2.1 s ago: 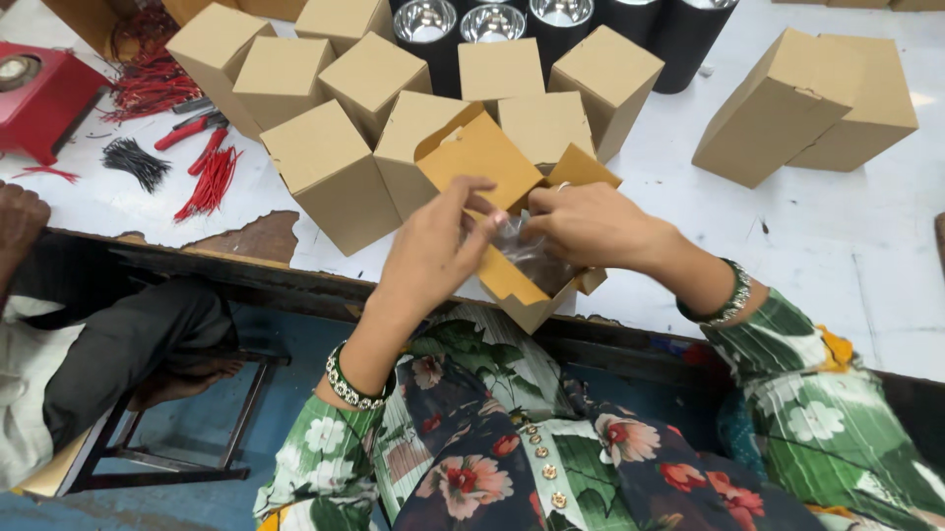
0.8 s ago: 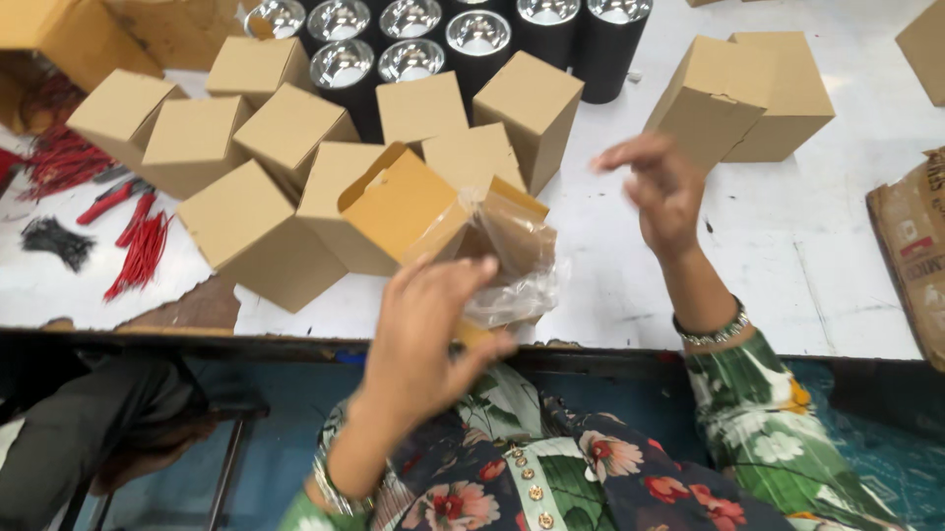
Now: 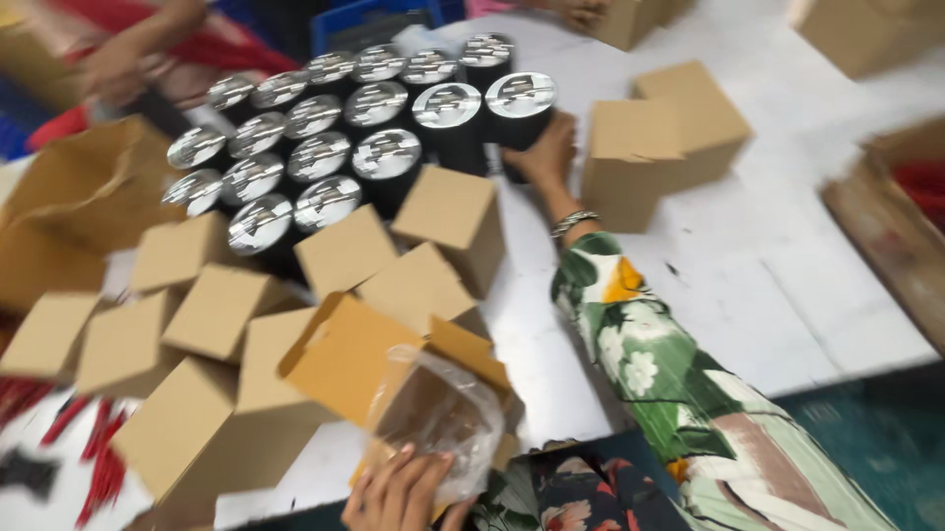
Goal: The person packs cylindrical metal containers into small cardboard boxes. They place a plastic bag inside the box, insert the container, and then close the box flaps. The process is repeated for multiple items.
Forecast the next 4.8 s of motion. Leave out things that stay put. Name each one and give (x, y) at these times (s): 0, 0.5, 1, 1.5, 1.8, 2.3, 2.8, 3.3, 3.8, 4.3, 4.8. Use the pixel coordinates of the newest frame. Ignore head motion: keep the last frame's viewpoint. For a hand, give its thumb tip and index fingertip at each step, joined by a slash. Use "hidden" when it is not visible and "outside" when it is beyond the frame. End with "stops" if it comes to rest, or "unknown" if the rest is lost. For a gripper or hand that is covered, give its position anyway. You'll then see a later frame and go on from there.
small brown cardboard box: (436, 420) (433, 410) (432, 426) (454, 453) stops
clear plastic bag: (439, 413) (423, 408) (442, 434) (442, 434) (444, 413) (465, 388) (493, 416) (482, 391) (466, 418) (458, 426) (459, 408)
black cylinder with chrome reflector: (521, 122) (546, 225) (564, 299) (648, 294) (564, 357) (444, 397) (467, 335) (494, 374) (449, 447) stops
left hand: (469, 494)/(440, 460) (445, 482)/(417, 439) (442, 487)/(400, 427) (419, 396)/(379, 342) (418, 337)/(403, 322) (403, 305)/(408, 298) (423, 308)/(422, 290) (428, 295)/(428, 293) (433, 327)/(435, 316) (429, 339)/(418, 333) (447, 296)/(436, 291)
right hand: (495, 146)/(553, 95) (524, 262)/(584, 207) (554, 357)/(592, 283) (633, 363)/(636, 313) (597, 386)/(644, 291) (540, 345)/(419, 359) (487, 375)/(434, 366) (508, 402)/(462, 342) (532, 364)/(511, 332) (450, 324)/(436, 308) (477, 318)/(467, 319)

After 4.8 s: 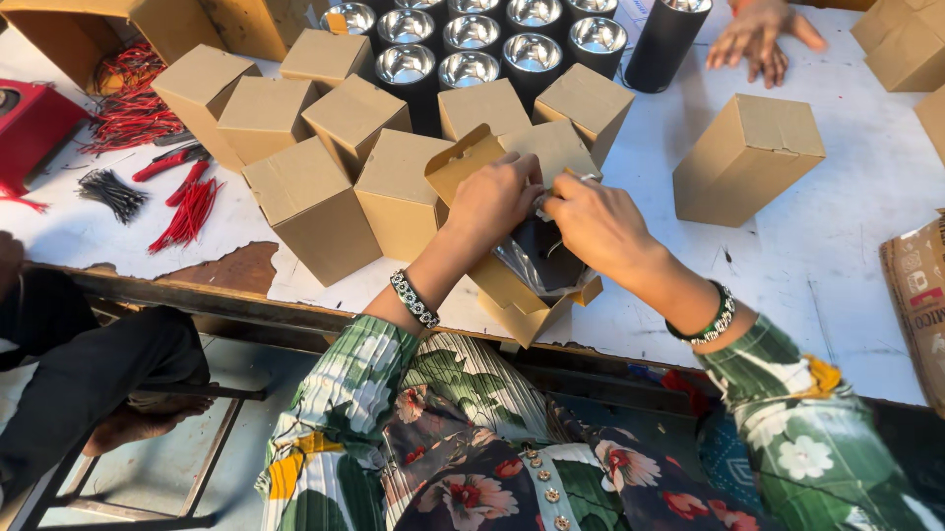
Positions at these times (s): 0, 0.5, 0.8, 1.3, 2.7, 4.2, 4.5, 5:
small brown cardboard box: (532, 283) (532, 283) (532, 283) (534, 259) (522, 273) (525, 263) (524, 260) (515, 251)
clear plastic bag: (532, 263) (530, 262) (531, 260) (541, 231) hidden hidden hidden hidden
left hand: (539, 188)/(531, 180) (524, 192)/(523, 175) (521, 206)/(522, 184) (583, 300)/(589, 254) (515, 247)/(511, 216) (518, 321)/(530, 291) (534, 316)/(535, 283) (524, 317)/(524, 281)
right hand: (561, 211)/(550, 210) (550, 220)/(553, 219) (568, 216)/(549, 208) (583, 207)/(564, 190) (543, 324)/(546, 289) (544, 326)/(550, 308) (552, 312)/(561, 298) (533, 316)/(544, 279)

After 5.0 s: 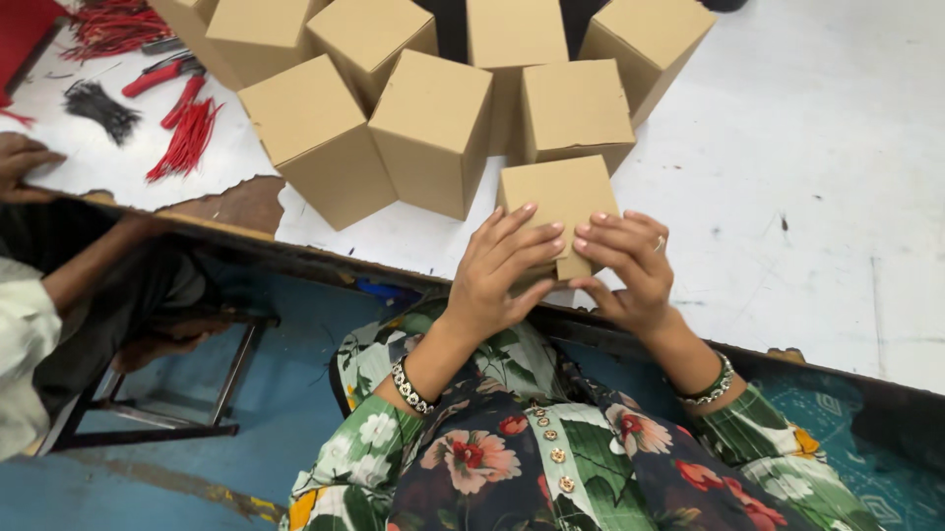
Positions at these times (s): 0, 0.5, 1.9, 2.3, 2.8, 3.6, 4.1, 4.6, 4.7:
small brown cardboard box: (558, 217) (560, 214) (561, 214) (578, 216) (689, 267) outside stops
small brown cardboard box: (576, 115) (576, 115) (576, 115) (576, 115) (576, 115) (580, 131) (533, 186) (563, 203) (568, 203)
left hand: (553, 280)/(558, 243) (549, 275)/(556, 240) (555, 256)/(551, 236) (538, 266)/(534, 245) (520, 286)/(514, 245) (459, 303)/(453, 273) (513, 232)/(505, 197) (605, 227)/(587, 151) (609, 225)/(584, 148)
right hand: (564, 281)/(580, 242) (562, 279)/(578, 253) (564, 247)/(576, 235) (561, 268)/(590, 189) (653, 297)/(729, 242) (542, 175)/(626, 115) (515, 233)/(572, 167) (535, 256)/(602, 221) (533, 261)/(599, 221)

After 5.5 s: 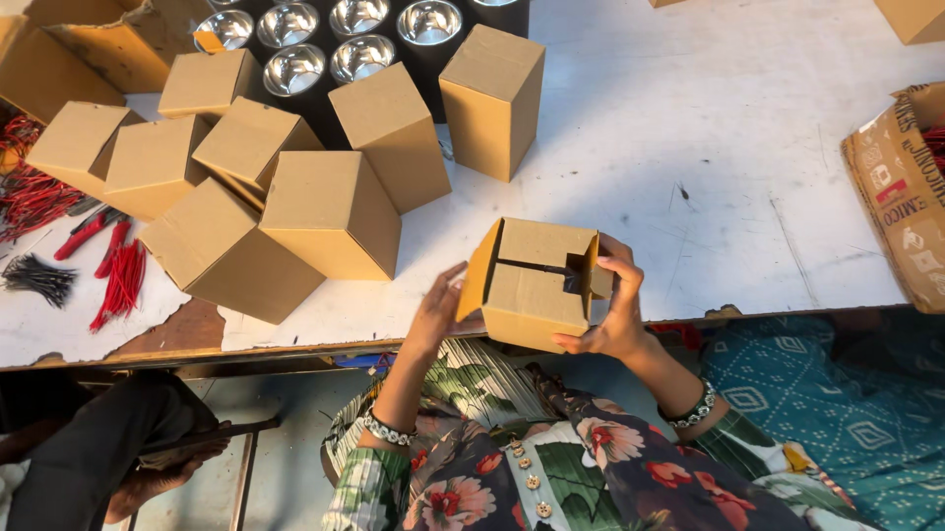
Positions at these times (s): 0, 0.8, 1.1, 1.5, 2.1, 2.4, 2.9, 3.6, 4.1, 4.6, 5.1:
small brown cardboard box: (539, 280) (469, 278) (472, 278) (473, 273) (424, 287) (454, 261) stops
clear plastic bag: hidden (498, 268) (489, 273) (479, 280) (452, 244) (439, 239) (455, 204) (472, 229) (500, 240) (510, 230) (485, 228)
black cylinder with chrome reflector: (499, 13) (499, 13) (499, 13) (499, 13) (499, 13) (499, 13) (499, 13) (499, 13) (502, 3) (571, 66) (601, 145)
left hand: (450, 269)/(447, 245) (483, 331)/(470, 315) (492, 273)/(482, 265) (461, 278)/(461, 261) (447, 206)/(435, 202) (415, 176)/(403, 171) (432, 154)/(422, 147) (459, 193)/(450, 188) (473, 227)/(466, 222) (482, 220)/(473, 214) (448, 200)/(450, 203)
right hand: (549, 335)/(606, 257) (529, 285)/(550, 241) (505, 250)/(512, 201) (537, 219)/(514, 225) (521, 199)/(536, 159) (459, 237)/(460, 224) (476, 234)/(466, 224) (505, 249)/(477, 249) (494, 32)/outside (576, 67)/(594, 57) (567, 194)/(619, 135)

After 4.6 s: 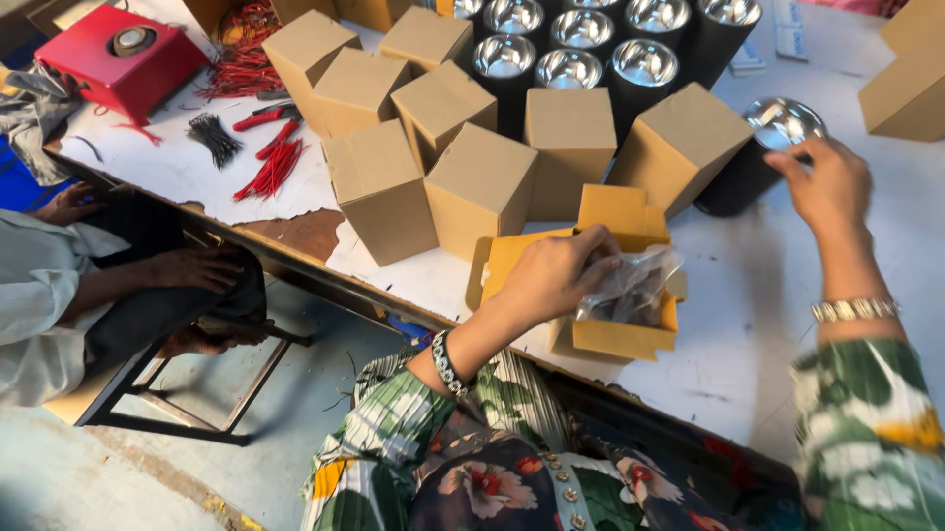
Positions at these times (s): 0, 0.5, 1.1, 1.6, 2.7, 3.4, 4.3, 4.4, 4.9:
small brown cardboard box: (613, 302) (613, 302) (613, 302) (587, 300) (570, 300) (582, 332) stops
clear plastic bag: (632, 285) (607, 271) (609, 211) (588, 218) (587, 212) (603, 233) (622, 261) (601, 294) (554, 232)
black cylinder with chrome reflector: (756, 155) (749, 243) (804, 253) (704, 282) (764, 210) (792, 190) (807, 193) (748, 231) (682, 243)
left hand: (614, 264)/(607, 254) (589, 231)/(588, 233) (635, 268)/(626, 253) (619, 244)/(619, 227) (612, 241)/(649, 222) (659, 268)/(648, 234) (574, 221)/(590, 182) (582, 203)/(594, 176) (586, 163)/(566, 155)
right hand: (763, 159)/(787, 156) (690, 273)/(775, 242) (738, 318)/(836, 249) (680, 337)/(766, 275) (722, 288)/(857, 211) (775, 271)/(915, 176) (801, 284)/outside (753, 325)/(873, 190) (752, 303)/(727, 190)

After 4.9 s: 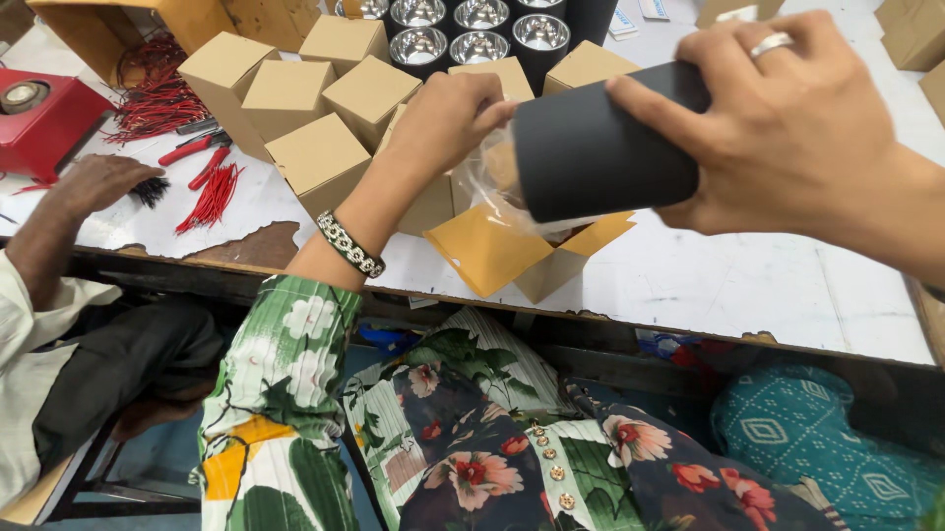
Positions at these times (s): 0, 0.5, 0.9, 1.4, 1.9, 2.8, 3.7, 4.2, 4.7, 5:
small brown cardboard box: (543, 243) (543, 243) (543, 243) (539, 220) (541, 191) (520, 192) stops
clear plastic bag: (502, 184) (559, 190) (550, 92) (534, 145) (536, 111) (646, 59) (598, 193) (561, 27) (528, 94) (519, 98)
black cylinder with chrome reflector: (608, 143) (681, 124) (577, 163) (613, 141) (606, 98) (653, 183) (601, 216) (564, 80) (518, 78) (513, 85)
left hand: (515, 113)/(497, 111) (520, 137)/(521, 111) (550, 102)/(542, 89) (555, 84)/(547, 85) (542, 76)/(533, 87) (636, 215)/(640, 163) (562, 306)/(527, 218) (573, 163)/(495, 53) outside/(445, 6) outside/(454, 7)
right hand: (671, 176)/(630, 80) (737, 172)/(704, 54) (639, 200)/(578, 101) (692, 164)/(617, 88) (667, 138)/(617, 43) (661, 240)/(692, 144) (664, 231)/(627, 213) (637, 49)/(622, 88) outside/(583, 17) (585, 7)/(565, 54)

